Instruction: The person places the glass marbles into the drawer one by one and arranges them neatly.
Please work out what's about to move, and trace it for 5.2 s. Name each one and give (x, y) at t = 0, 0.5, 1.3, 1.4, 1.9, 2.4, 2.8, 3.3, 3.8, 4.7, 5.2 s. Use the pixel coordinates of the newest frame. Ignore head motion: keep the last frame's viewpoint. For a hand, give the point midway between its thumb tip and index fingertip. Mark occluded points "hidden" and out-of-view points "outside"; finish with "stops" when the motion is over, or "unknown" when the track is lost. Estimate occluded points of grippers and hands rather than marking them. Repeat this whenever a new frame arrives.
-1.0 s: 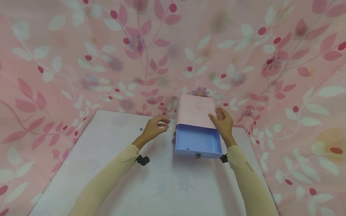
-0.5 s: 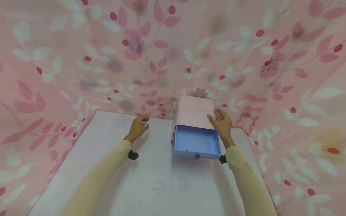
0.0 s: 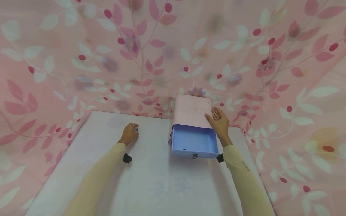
small blue glass marble: (137, 130) (138, 130) (140, 130) (140, 130) (143, 132) (147, 130) (153, 128) (166, 122) (178, 127) (186, 141) hidden
left hand: (136, 130) (137, 131) (137, 131) (137, 131) (141, 133) (146, 130) (153, 128) (166, 122) (177, 129) (188, 145) (189, 150)

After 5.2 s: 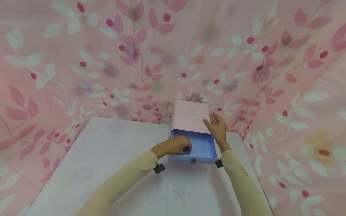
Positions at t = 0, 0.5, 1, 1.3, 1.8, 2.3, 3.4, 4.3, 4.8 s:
blue plastic drawer: (194, 148) (194, 148) (194, 148) (194, 148) (194, 148) (194, 148) (193, 147) (192, 139) (192, 135)
left hand: (188, 155) (189, 155) (192, 151) (194, 159) (195, 175) (192, 169) (196, 164) (194, 148) (193, 140)

